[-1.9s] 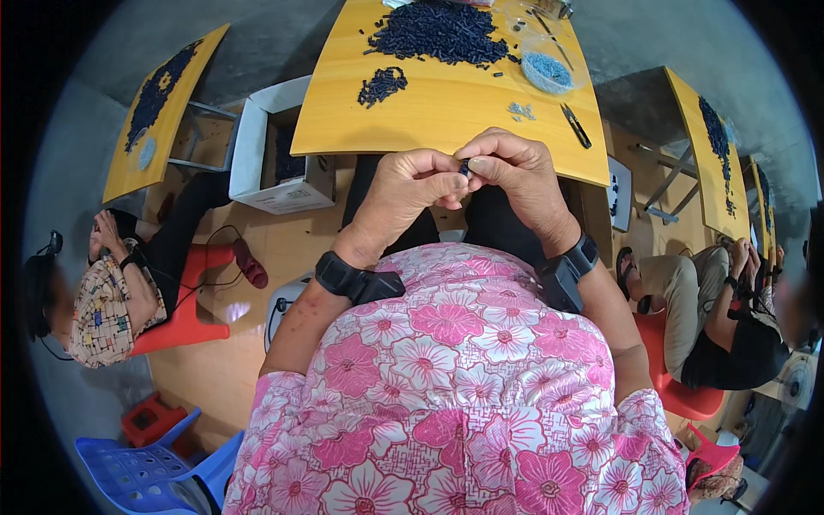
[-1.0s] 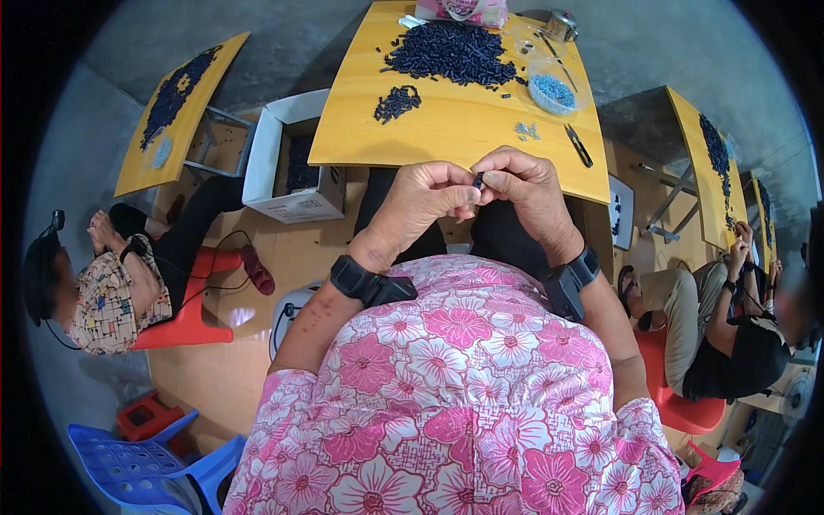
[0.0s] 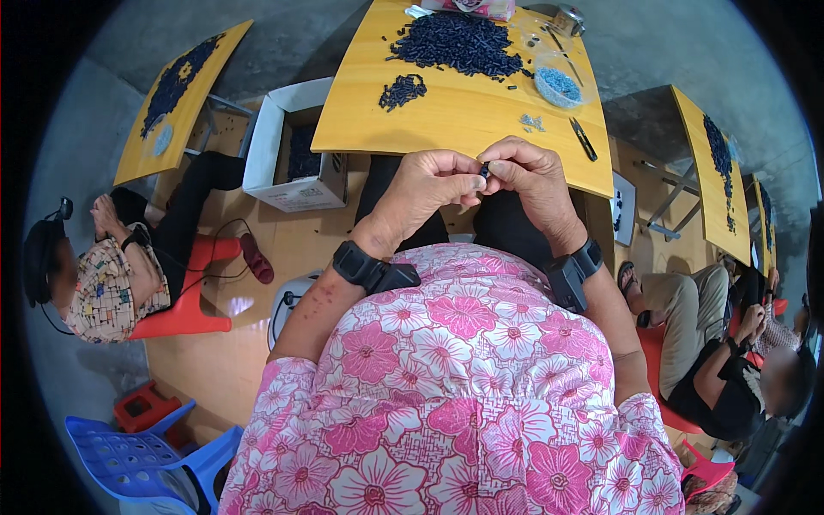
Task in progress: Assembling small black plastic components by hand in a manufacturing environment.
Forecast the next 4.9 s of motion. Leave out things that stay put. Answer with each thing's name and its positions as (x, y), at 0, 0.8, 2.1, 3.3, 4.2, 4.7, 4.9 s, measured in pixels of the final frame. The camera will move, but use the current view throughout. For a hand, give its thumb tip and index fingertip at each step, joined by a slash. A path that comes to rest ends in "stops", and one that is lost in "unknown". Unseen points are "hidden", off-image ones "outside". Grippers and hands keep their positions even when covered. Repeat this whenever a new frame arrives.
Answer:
black plastic connector assembly: (484, 170) (478, 168) (480, 164) (486, 165) (484, 163) (481, 159) (486, 147)
left hand: (478, 181)/(482, 179) (472, 176)/(477, 173) (469, 174)/(472, 166) (495, 198)/(496, 142) (500, 184)/(492, 142) (492, 173)/(487, 137) (478, 170)/(478, 133)
right hand: (493, 166)/(482, 161) (490, 171)/(479, 158) (488, 152)/(471, 175) (478, 183)/(481, 155) (480, 178)/(476, 149) (480, 169)/(473, 143) (492, 151)/(477, 151)

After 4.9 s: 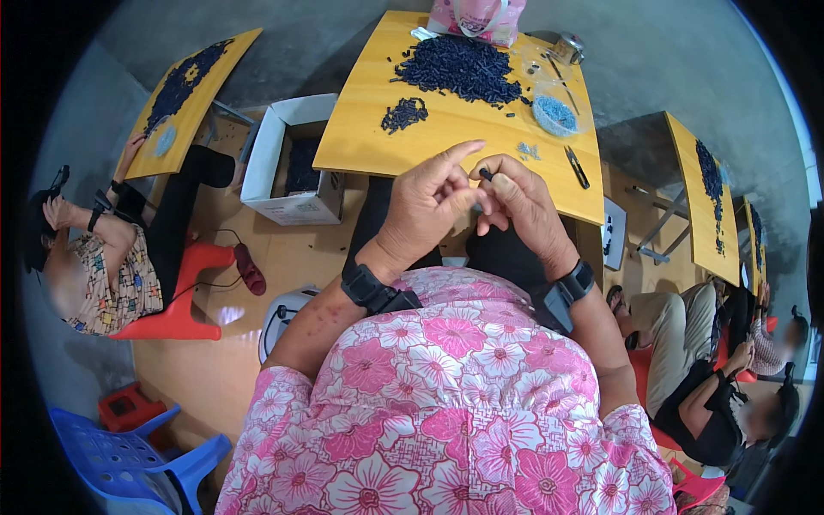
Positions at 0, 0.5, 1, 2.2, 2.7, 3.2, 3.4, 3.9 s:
black plastic connector assembly: (485, 174) (480, 184) (479, 185) (609, 210) hidden hidden hidden hidden
left hand: (477, 196)/(479, 161) (468, 192)/(469, 182) (468, 193)/(468, 186) (440, 192)/(447, 182) (449, 210)/(457, 204) (455, 218)/(464, 215) (445, 214)/(455, 210) (454, 213)/(463, 208)
right hand: (491, 178)/(476, 178) (495, 174)/(473, 202) (492, 173)/(469, 197) (613, 214)/(600, 208) (597, 249)/(601, 244) (500, 173)/(497, 165) (487, 148)/(486, 141) (523, 123)/(517, 115)

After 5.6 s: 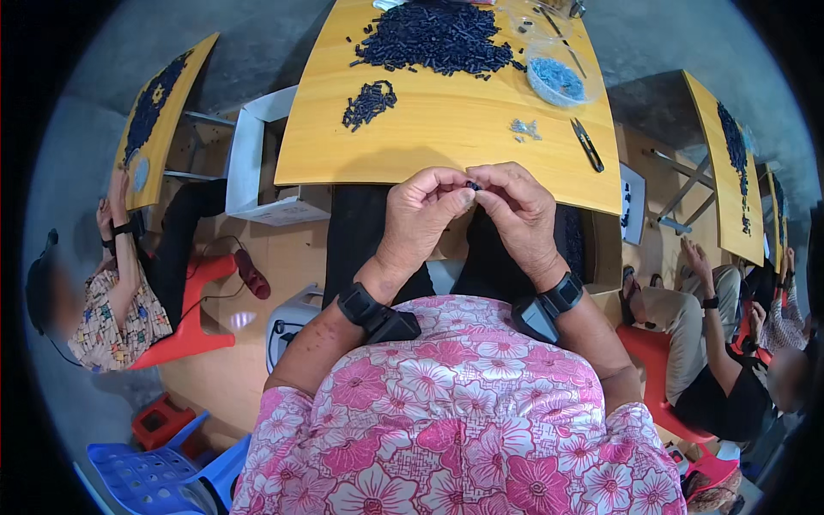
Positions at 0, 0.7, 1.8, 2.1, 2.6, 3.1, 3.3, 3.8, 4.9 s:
black plastic tube housing: (472, 185) (462, 187) (448, 197) (450, 200) (449, 201) (451, 201) (452, 202) (469, 182) (467, 170)
left hand: (465, 195)/(467, 182) (452, 192)/(462, 186) (444, 201)/(451, 204) (448, 205)/(454, 207) (447, 206)/(453, 208) (448, 207)/(454, 208) (449, 207)/(455, 208) (465, 189)/(472, 186) (464, 177)/(469, 174)
right hand: (478, 197)/(474, 172) (461, 197)/(464, 181) (525, 164)/(528, 163) (533, 142)/(536, 140) (533, 149)/(532, 142) (532, 149)/(529, 142) (531, 150)/(530, 147) (531, 153)/(533, 149) (481, 172)/(476, 161)

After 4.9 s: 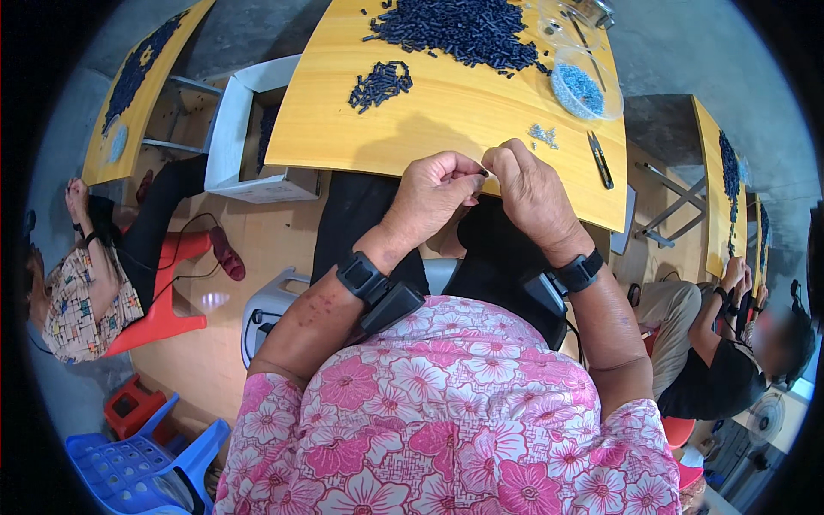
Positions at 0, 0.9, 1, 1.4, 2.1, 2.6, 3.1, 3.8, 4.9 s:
black plastic tube housing: (484, 173) (478, 175) (477, 175) (476, 177) (472, 172) (471, 175) (466, 177) (464, 170) (467, 198)
left hand: (477, 179)/(482, 175) (472, 180)/(476, 177) (472, 181)/(476, 178) (469, 183)/(474, 181) (467, 178)/(472, 177) (466, 180)/(469, 178) (462, 181)/(467, 182) (458, 177)/(464, 173) (459, 206)/(464, 202)
right hand: (497, 176)/(493, 163) (487, 171)/(482, 167) (487, 171)/(481, 168) (484, 174)/(476, 169) (481, 173)/(470, 166) (483, 176)/(476, 168) (482, 189)/(464, 172) (474, 182)/(468, 165) (409, 117)/(391, 109)

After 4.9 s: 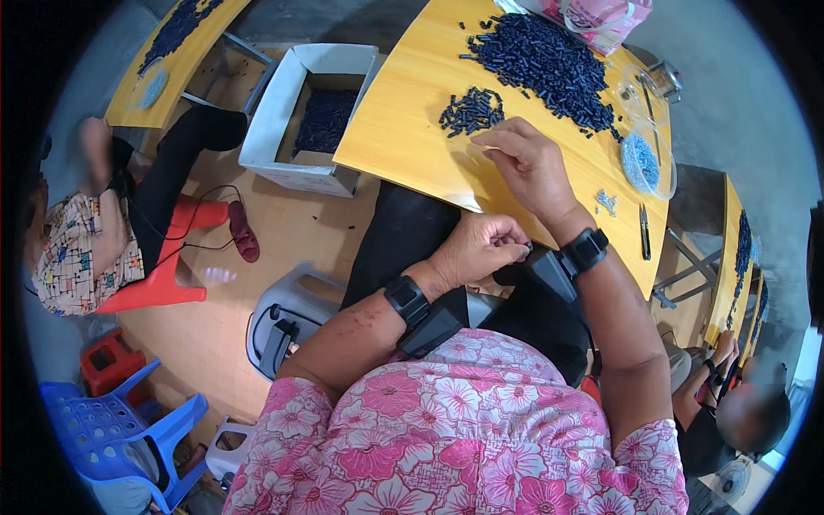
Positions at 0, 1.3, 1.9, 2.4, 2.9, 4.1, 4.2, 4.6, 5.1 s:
black plastic tube housing: (528, 245) (516, 244) (545, 260) (543, 257) (544, 253) (537, 249) (537, 251) (534, 242) (536, 248)
small black plastic plug: hidden (548, 212) (552, 256) (550, 255) (552, 251) (542, 253) (541, 253) (539, 237) (538, 245)
left hand: (520, 251)/(523, 247) (513, 251)/(517, 246) (537, 263)/(539, 256) (536, 261)/(538, 254) (533, 257)/(535, 250) (529, 253)/(529, 248) (527, 253)/(527, 249) (529, 248)/(531, 245) (530, 252)/(533, 250)
right hand: (495, 153)/(482, 141) (551, 215)/(547, 208) (562, 259)/(555, 250) (562, 259)/(553, 253) (562, 251)/(555, 246) (552, 262)/(543, 247) (545, 255)/(540, 242) (545, 243)/(535, 226) (546, 241)/(538, 240)

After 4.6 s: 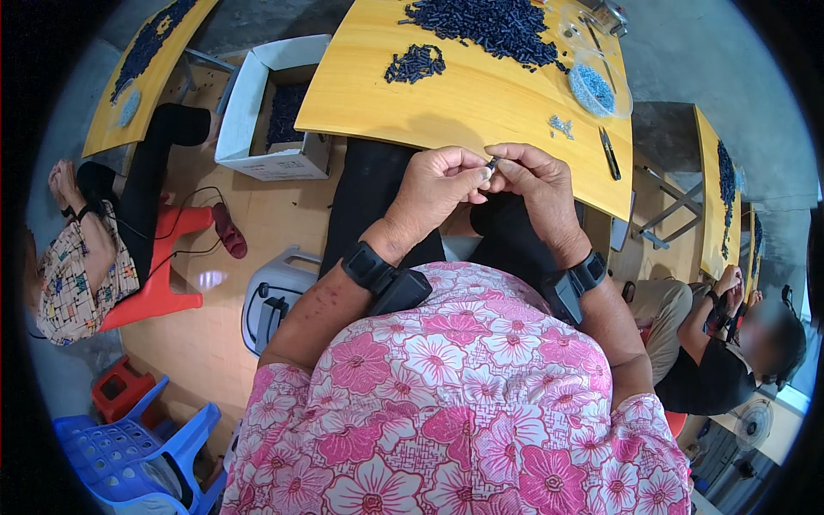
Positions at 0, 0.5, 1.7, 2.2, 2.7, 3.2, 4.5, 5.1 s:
right hand: (501, 165)/(488, 151) (500, 162)/(494, 163) (503, 168)/(486, 165) (501, 160)/(481, 188) (502, 161)/(483, 182) (499, 176)/(489, 171) (500, 183)/(495, 161) (507, 156)/(478, 182)

